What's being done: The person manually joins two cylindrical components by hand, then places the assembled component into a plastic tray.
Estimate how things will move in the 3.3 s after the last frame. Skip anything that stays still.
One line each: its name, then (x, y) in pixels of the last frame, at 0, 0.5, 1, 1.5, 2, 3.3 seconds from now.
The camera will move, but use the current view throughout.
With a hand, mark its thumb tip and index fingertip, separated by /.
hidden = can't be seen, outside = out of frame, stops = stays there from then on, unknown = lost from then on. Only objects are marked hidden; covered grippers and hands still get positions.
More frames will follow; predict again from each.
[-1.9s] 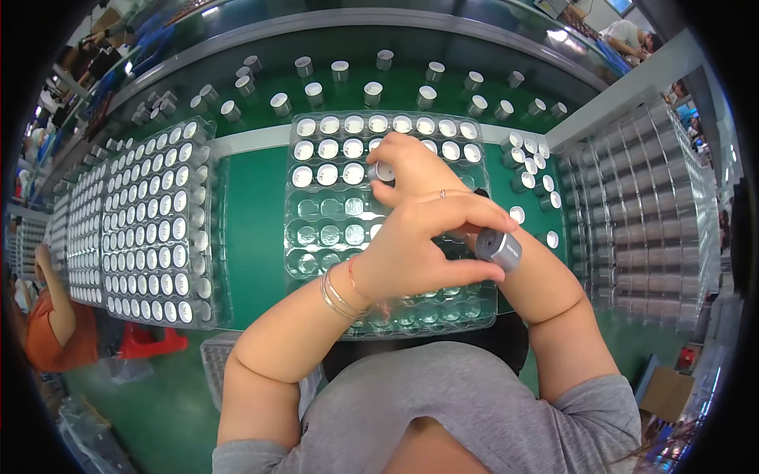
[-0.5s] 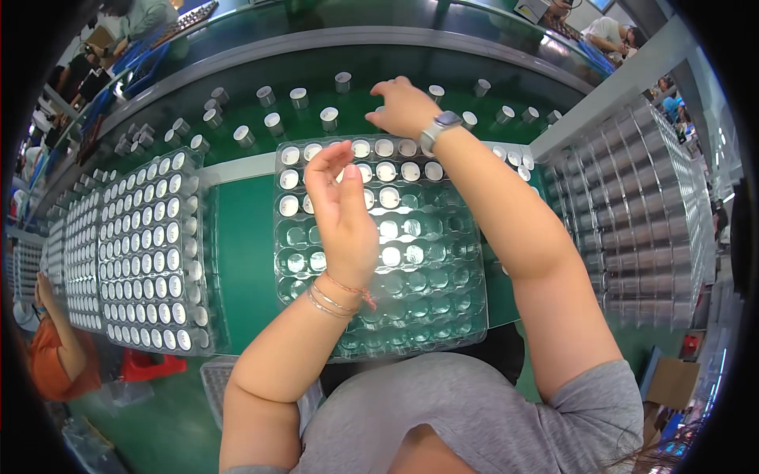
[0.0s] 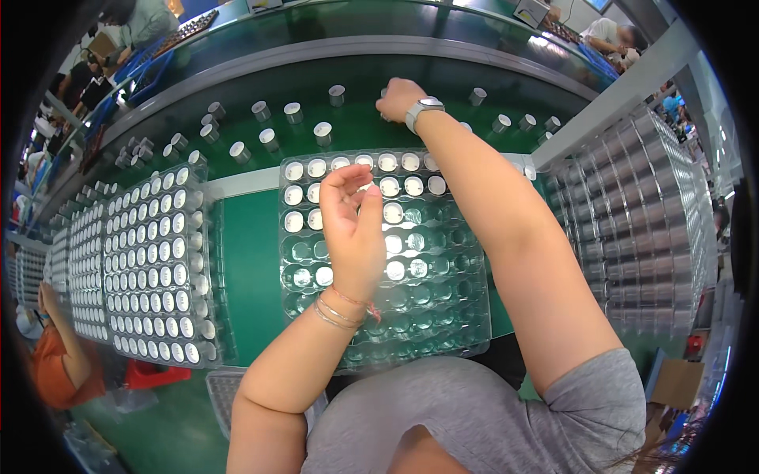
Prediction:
silver cylinder with white end: hidden (417, 186) (419, 190) (423, 200) stops
silver cylinder with white end: hidden (428, 221) (456, 194) (447, 199) (451, 205) (448, 205)
left hand: (378, 190)/(360, 166) (410, 195)/(402, 167) (412, 198)/(405, 176) (426, 219)/(417, 178) (426, 220)/(417, 180) (428, 223)/(423, 185)
right hand: (383, 104)/(390, 92) (422, 193)/(408, 179) (469, 185)/(456, 178) (455, 212)/(446, 179) (460, 203)/(453, 177) (449, 220)/(446, 181)

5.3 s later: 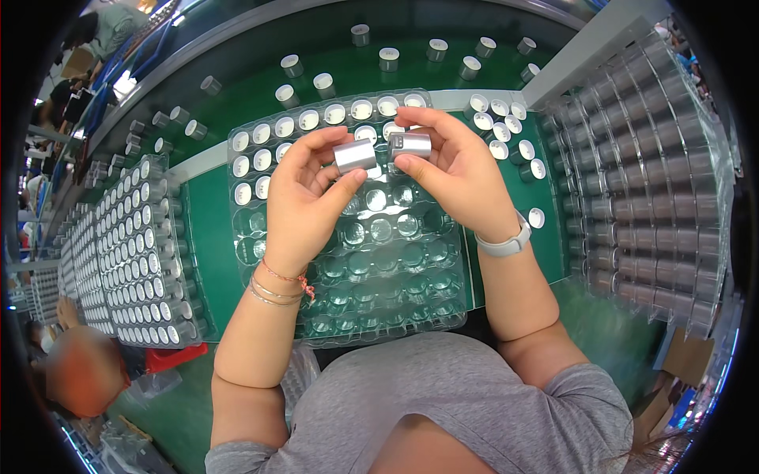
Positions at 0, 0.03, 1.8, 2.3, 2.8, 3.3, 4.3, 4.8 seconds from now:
left hand: (363, 174)/(347, 132) (364, 174)/(347, 132) (366, 181)/(352, 136) (368, 181)/(354, 136) (368, 180)/(354, 135) (363, 173)/(352, 130) (380, 187)/(356, 130) (377, 183)/(355, 130)
right hand: (404, 148)/(400, 122) (403, 147)/(399, 119) (393, 176)/(387, 134) (395, 177)/(387, 135) (396, 177)/(385, 136) (412, 159)/(404, 107) unknown

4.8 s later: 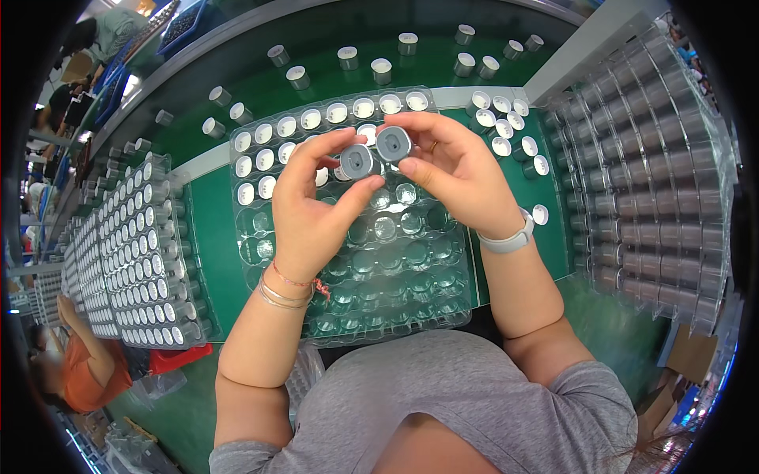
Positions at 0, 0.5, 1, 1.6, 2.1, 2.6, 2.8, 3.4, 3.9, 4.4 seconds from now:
silver cylinder with white end: (358, 162) (363, 166) (360, 160) (366, 160) (366, 160) (342, 137) (328, 129) (361, 143) (404, 156) (410, 161)
silver cylinder with white end: (394, 145) (400, 142) (398, 145) (402, 147) (401, 149) (417, 136) (393, 154) (380, 163) stops
left hand: (375, 182)/(352, 130) (379, 183)/(355, 143) (378, 178)/(352, 137) (380, 177)/(359, 138) (377, 174)/(355, 135) (349, 151)/(337, 115) (333, 136)/(329, 109) (361, 159)/(337, 111) (369, 168)/(348, 115) (373, 167)/(363, 131)
right hand: (402, 164)/(388, 118) (406, 153)/(388, 117) (404, 160)/(390, 115) (410, 148)/(391, 123) (409, 144)/(388, 125) (411, 152)/(412, 118) (396, 173)/(385, 139) (386, 182)/(372, 129) (413, 169)/(396, 149) (420, 173)/(406, 152)

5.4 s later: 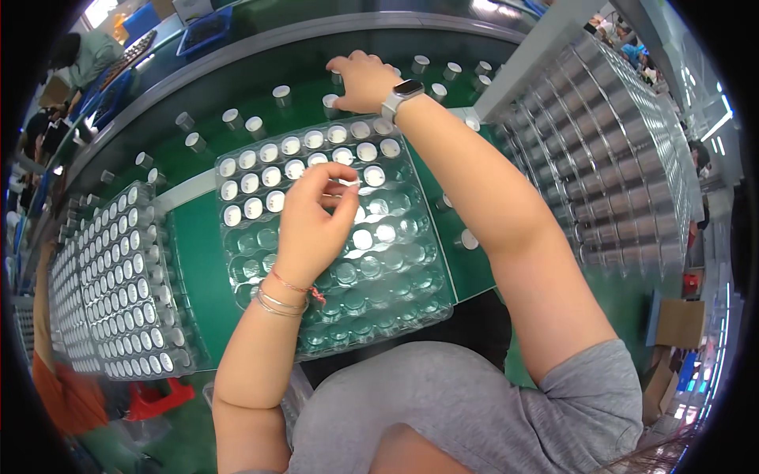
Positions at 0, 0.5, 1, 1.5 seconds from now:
silver cylinder with white end: (331, 105) (316, 91) (298, 74) (345, 176)
silver cylinder with white end: (338, 78) (344, 95) (354, 121) (370, 165)
left hand: (354, 192)/(353, 178) (357, 196)/(357, 185) (352, 191)/(352, 181) (361, 202)/(333, 142)
right hand: (339, 101)/(336, 72) (316, 92)/(322, 83) (298, 70)/(309, 69) (392, 137)/(348, 153)

